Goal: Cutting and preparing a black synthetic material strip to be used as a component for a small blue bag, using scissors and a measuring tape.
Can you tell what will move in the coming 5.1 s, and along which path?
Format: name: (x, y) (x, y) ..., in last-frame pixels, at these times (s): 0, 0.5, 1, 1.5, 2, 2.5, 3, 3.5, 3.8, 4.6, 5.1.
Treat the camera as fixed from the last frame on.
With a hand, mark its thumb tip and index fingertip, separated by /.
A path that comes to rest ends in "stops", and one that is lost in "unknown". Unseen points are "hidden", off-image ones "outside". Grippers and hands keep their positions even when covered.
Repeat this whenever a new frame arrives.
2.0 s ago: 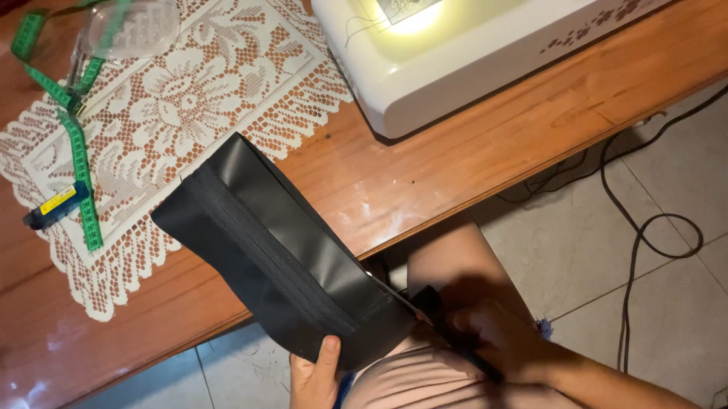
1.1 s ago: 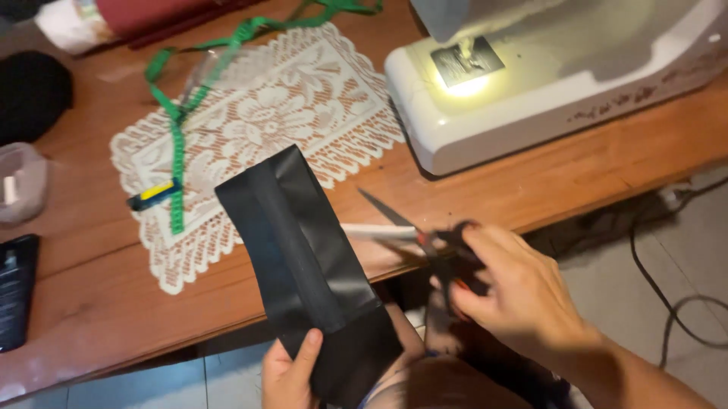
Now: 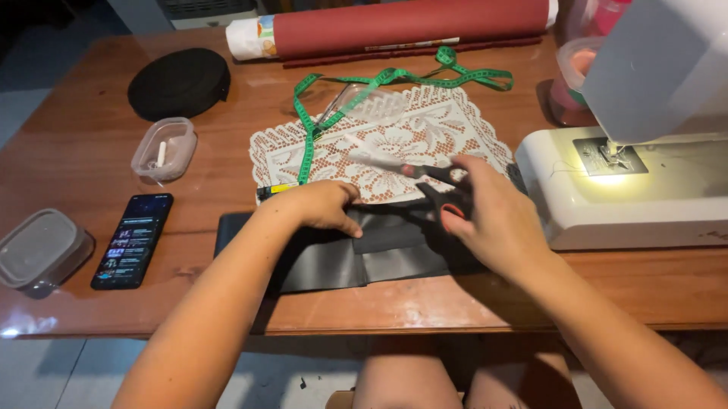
black synthetic strip with zipper: (370, 244) (366, 242) (369, 236) (373, 239) (376, 236) (377, 234) (377, 233) (375, 235) (364, 246) (345, 244) (356, 243)
black and red scissors: (412, 172) (400, 190) (405, 307) (346, 295) (349, 296) (349, 296) (349, 296) (349, 296) (349, 296) (349, 296) (369, 313)
left hand: (358, 238)/(353, 212) (358, 294)/(371, 227) (359, 271)/(372, 238) (359, 259)/(371, 235) (354, 280)/(375, 229) (356, 282)/(372, 215) (354, 282)/(372, 221) (379, 263)/(372, 229) (367, 267)/(361, 231) (449, 244)/(464, 205) (469, 257)/(498, 229)
right hand: (445, 214)/(456, 161) (433, 219)/(435, 166) (455, 331)/(434, 277) (387, 303)/(392, 282) (390, 286)/(386, 256) (404, 270)/(394, 254) (397, 269)/(402, 264) (395, 252)/(400, 249) (422, 239)/(423, 201) (452, 238)/(462, 206) (373, 329)/(388, 326)

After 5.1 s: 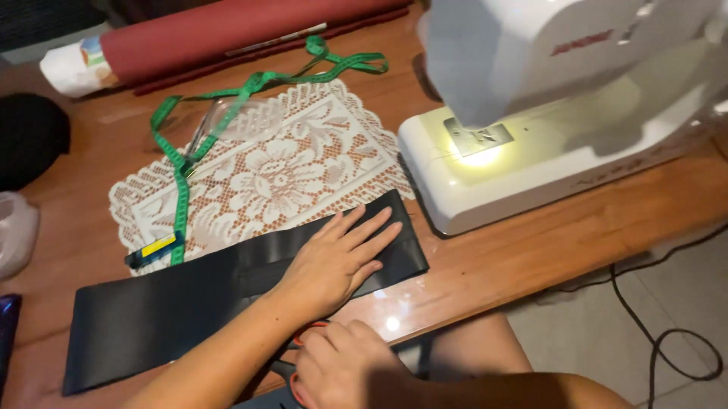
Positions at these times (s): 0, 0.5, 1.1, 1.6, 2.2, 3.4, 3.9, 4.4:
black synthetic strip with zipper: (250, 290) (252, 294) (245, 293) (244, 269) (247, 269) (252, 267) stops
black and red scissors: (282, 364) (287, 354) (507, 300) (481, 257) (478, 256) (481, 255) stops
left hand: (379, 264)/(398, 229) (382, 269)/(412, 243) (392, 287)/(427, 261) (386, 296)/(429, 275) stops
right hand: (293, 378)/(310, 368) (311, 347)/(314, 347) (548, 345)/(561, 329) (527, 217)/(561, 239) (524, 213)/(552, 236) (528, 209)/(556, 239) (521, 212)/(550, 235) (508, 221)/(545, 231)

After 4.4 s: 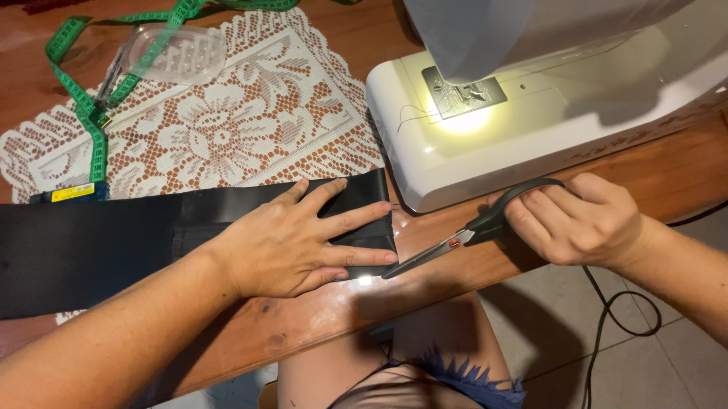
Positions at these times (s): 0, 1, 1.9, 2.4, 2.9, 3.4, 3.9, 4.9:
black synthetic strip with zipper: (174, 242) (179, 265) (175, 263) (180, 263) (177, 262) (183, 256) (180, 260) (179, 263)
black and red scissors: (457, 240) (465, 286) (461, 265) (465, 265) (471, 267) (467, 268) (468, 266) (467, 278)
left hand: (348, 275)/(394, 256) (340, 330)/(383, 274) (341, 326)/(388, 286) (336, 330)/(393, 288) (337, 327)/(393, 287) (342, 326)/(397, 287) (339, 328)/(395, 288) (338, 329)/(391, 291)
right hand: (490, 197)/(530, 211) (476, 333)/(512, 354) (478, 312)/(525, 328) (482, 313)/(542, 327) (494, 313)/(553, 328) (488, 315)/(547, 330) (484, 313)/(549, 329) (483, 329)/(528, 340)

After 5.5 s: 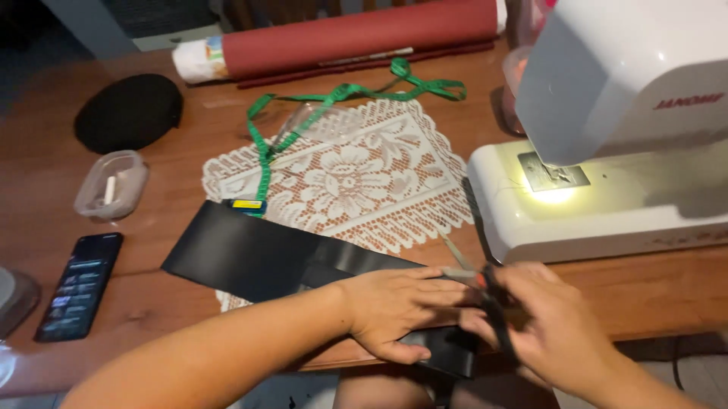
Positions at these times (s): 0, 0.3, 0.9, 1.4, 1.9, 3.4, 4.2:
black synthetic strip with zipper: (313, 278) (314, 282) (303, 316) (264, 316) (300, 270) (289, 299) (283, 309)
black and red scissors: (482, 278) (454, 275) (430, 286) (420, 270) (302, 287) (452, 237) (357, 296)
blue lighter with yellow label: (245, 206) (245, 206) (245, 206) (330, 217) (389, 239) (443, 185) (443, 185)
left hand: (428, 356)/(473, 314) (427, 321)/(446, 297) (330, 326)/(309, 271) (275, 354)/(296, 339) (298, 325)/(298, 319) (312, 312)/(336, 303) (322, 329)/(343, 311)
right hand: (468, 329)/(480, 291) (473, 307)/(469, 281) (430, 324)/(446, 313) (411, 315)/(426, 303) (351, 301)/(342, 282) (463, 281)/(469, 275) (402, 308)/(390, 278)

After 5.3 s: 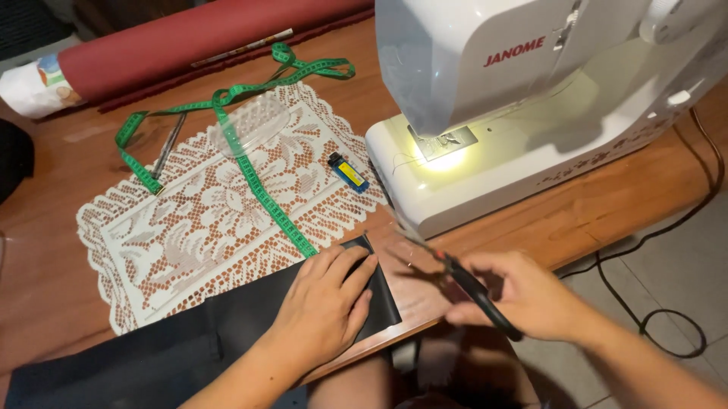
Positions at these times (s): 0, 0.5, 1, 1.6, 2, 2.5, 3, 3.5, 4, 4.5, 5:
black synthetic strip with zipper: (210, 347) (227, 321) (246, 305) (250, 301) (249, 300) (248, 301) (225, 336) (222, 318) (215, 322) stops
black and red scissors: (441, 257) (444, 267) (438, 256) (440, 260) (437, 259) (434, 257) (476, 319) (484, 344) (453, 340) stops
left hand: (366, 295)/(374, 258) (371, 303)/(383, 267) (375, 301)/(383, 263) (372, 302)/(385, 262) (373, 302)/(385, 263) (375, 299)/(384, 261) (393, 314)/(384, 265) (393, 349)/(390, 290) (391, 356)/(388, 300) stops
right hand: (445, 318)/(474, 300) (465, 309)/(509, 299) (463, 294)/(487, 286) (479, 286)/(493, 286) (464, 292)/(488, 284) (453, 296)/(486, 298) (541, 324)/(547, 309) (552, 348)/(564, 346) (502, 370)/(527, 346) (502, 370)/(525, 342) (500, 370)/(524, 335)

